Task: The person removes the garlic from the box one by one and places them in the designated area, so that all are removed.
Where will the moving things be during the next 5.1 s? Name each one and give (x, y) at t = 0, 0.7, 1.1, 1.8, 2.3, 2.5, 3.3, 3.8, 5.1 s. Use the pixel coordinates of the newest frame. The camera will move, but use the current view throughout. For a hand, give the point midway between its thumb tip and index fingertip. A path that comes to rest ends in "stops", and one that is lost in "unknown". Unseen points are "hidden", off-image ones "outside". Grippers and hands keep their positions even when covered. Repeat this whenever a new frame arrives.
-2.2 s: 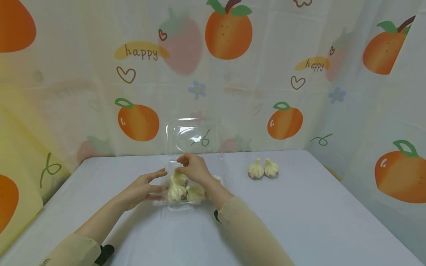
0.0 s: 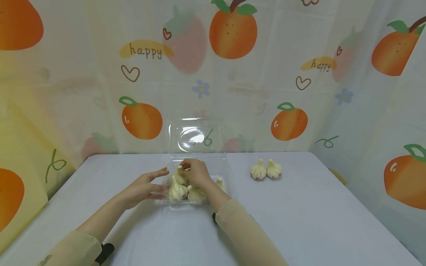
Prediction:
white garlic bulb: (182, 177) (182, 169) (189, 167) (211, 159) (236, 151) (246, 149) (277, 149) (289, 157) (291, 171)
right hand: (176, 170) (179, 161) (185, 159) (209, 151) (234, 143) (245, 141) (278, 142) (289, 151) (291, 164)

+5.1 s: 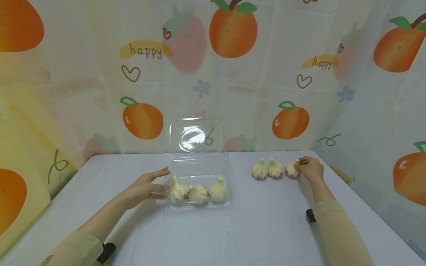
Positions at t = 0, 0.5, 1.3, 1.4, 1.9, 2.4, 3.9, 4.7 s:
right hand: (293, 163) (291, 163) (291, 164) (291, 164) (288, 151) (266, 142) (209, 173) (210, 184)

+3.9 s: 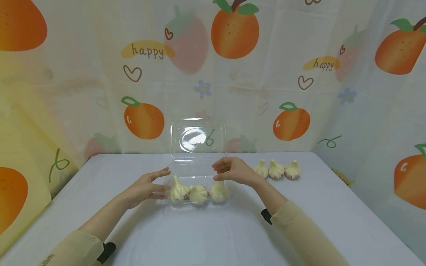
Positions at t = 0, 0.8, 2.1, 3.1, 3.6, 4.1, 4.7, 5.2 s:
white garlic bulb: (219, 191) (219, 191) (218, 192) (220, 179) (226, 171) (236, 165) (248, 173) (260, 178)
right hand: (209, 173) (211, 184) (213, 186) (217, 172) (224, 165) (234, 159) (246, 166) (257, 171)

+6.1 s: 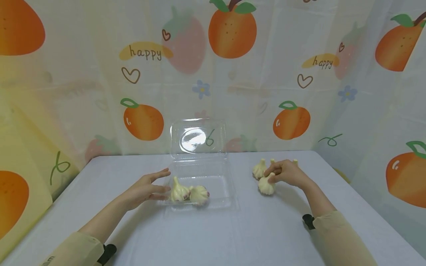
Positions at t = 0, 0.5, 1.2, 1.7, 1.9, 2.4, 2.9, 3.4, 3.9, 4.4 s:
right hand: (262, 178) (262, 177) (262, 177) (262, 177) (262, 176) (261, 169) (253, 162) (237, 165) (216, 172) (197, 178)

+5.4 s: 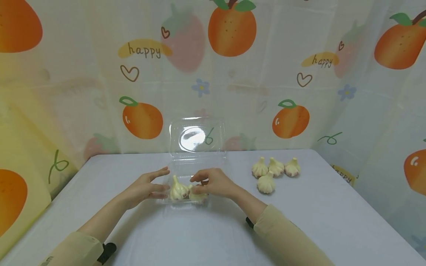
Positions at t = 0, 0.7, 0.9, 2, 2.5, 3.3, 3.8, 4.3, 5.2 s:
white garlic bulb: (198, 194) (197, 193) (197, 193) (199, 188) (202, 183) (212, 173) (222, 167) (234, 162) (258, 161)
right hand: (188, 186) (190, 192) (190, 192) (192, 186) (195, 180) (205, 169) (216, 162) (228, 158) (253, 157)

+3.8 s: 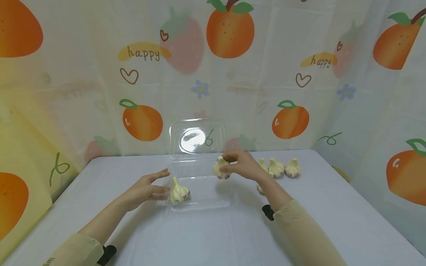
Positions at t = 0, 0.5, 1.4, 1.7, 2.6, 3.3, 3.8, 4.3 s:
white garlic bulb: (222, 168) (233, 164) (258, 162) (265, 162) (284, 166) (285, 180) stops
right hand: (216, 164) (228, 159) (253, 158) (260, 158) (280, 161) (279, 175) stops

